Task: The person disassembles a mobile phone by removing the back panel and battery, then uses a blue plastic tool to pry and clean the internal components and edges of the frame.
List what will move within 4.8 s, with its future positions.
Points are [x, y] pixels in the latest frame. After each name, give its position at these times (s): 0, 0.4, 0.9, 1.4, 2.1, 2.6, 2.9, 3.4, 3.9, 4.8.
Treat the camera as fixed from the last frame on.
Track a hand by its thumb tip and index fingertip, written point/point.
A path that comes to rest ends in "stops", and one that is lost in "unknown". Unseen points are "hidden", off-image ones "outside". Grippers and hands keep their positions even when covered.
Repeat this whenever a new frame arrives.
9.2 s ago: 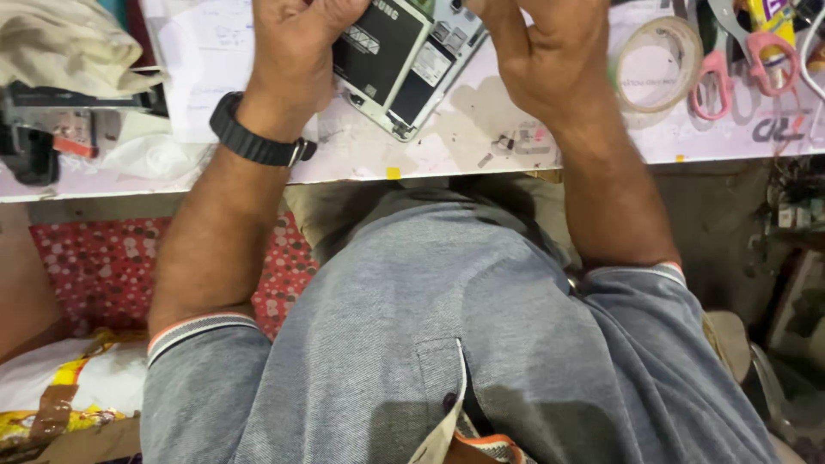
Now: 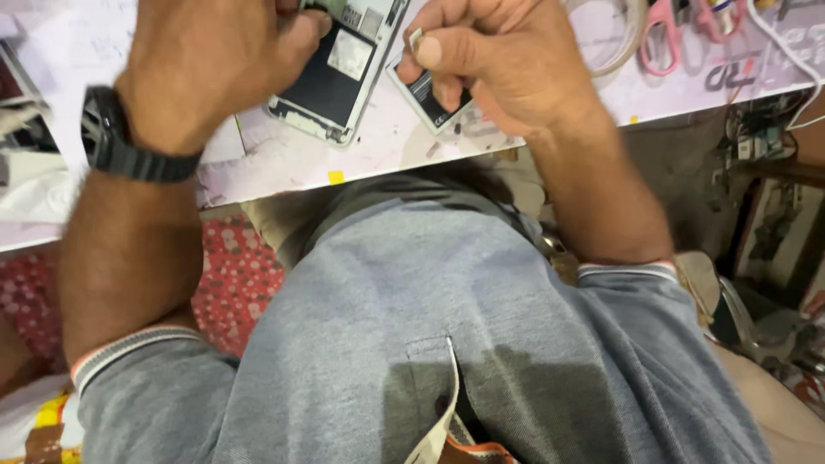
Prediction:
opened white smartphone: hidden [339, 33] [326, 22] [321, 42] [336, 38] [345, 36] [337, 43] [325, 55] [332, 56] [342, 42]
small white SIM card: [415, 39] [414, 34] [414, 28] [382, 37] [362, 74] [358, 45] [356, 27] outside [351, 6] [364, 2]
right hand: [417, 41]/[410, 38] [399, 63]/[398, 60] [422, 34]/[425, 23] [379, 41]/[400, 38] [370, 83]/[367, 68] [388, 36]/[386, 29] [365, 9]/[364, 11] outside [363, 2]/outside [371, 1]/outside

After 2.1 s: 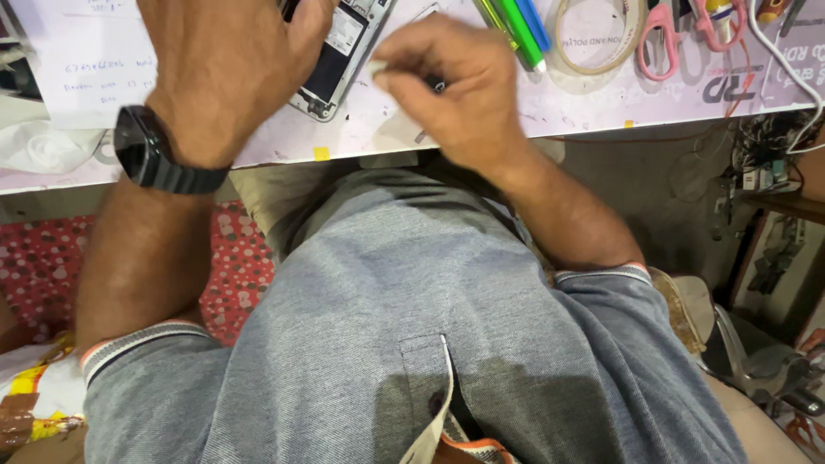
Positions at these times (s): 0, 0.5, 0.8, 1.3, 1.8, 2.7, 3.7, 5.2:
opened white smartphone: [352, 30] [360, 29] [353, 35] [339, 47] [347, 47] [358, 34] [363, 47] [347, 23]
small white SIM card: [376, 67] [374, 38] [373, 20] outside outside outside outside outside
right hand: [383, 77]/[382, 61] [405, 31]/[403, 24] [382, 3]/[381, 5] outside outside outside outside outside

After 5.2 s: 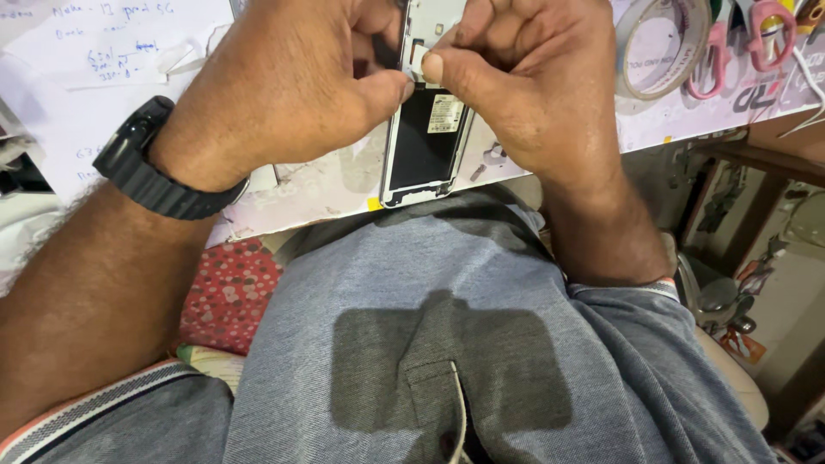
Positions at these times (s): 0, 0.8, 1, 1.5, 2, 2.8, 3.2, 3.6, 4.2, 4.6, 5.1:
left hand: [403, 84]/[389, 70] [392, 87]/[380, 72] [390, 87]/[376, 76] [390, 85]/[367, 76] [396, 71]/[383, 72] [399, 71]/[383, 66] [405, 63]/[367, 65] [403, 61]/[363, 68] [405, 63]/[370, 66] [398, 60]/[376, 68] [394, 60]/[381, 57]
right hand: [434, 57]/[446, 49] [425, 53]/[455, 41] [425, 52]/[457, 42] [422, 45]/[459, 50] [421, 50]/[445, 59] [457, 34]/[487, 19] [453, 57]/[456, 29] [447, 54]/[455, 27] [448, 31]/[459, 25] [439, 42]/[453, 32] [427, 54]/[434, 16]

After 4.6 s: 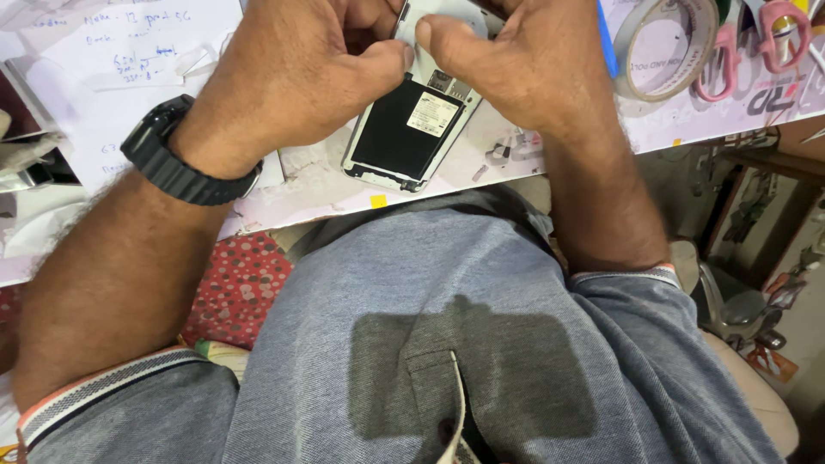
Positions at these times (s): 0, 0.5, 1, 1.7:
left hand: [394, 52]/[372, 59] [390, 52]/[377, 48] [391, 52]/[383, 45] [394, 30]/[360, 44]
right hand: [435, 33]/[449, 23] [423, 46]/[430, 8] [419, 46]/[420, 4] [438, 42]/[436, 8]

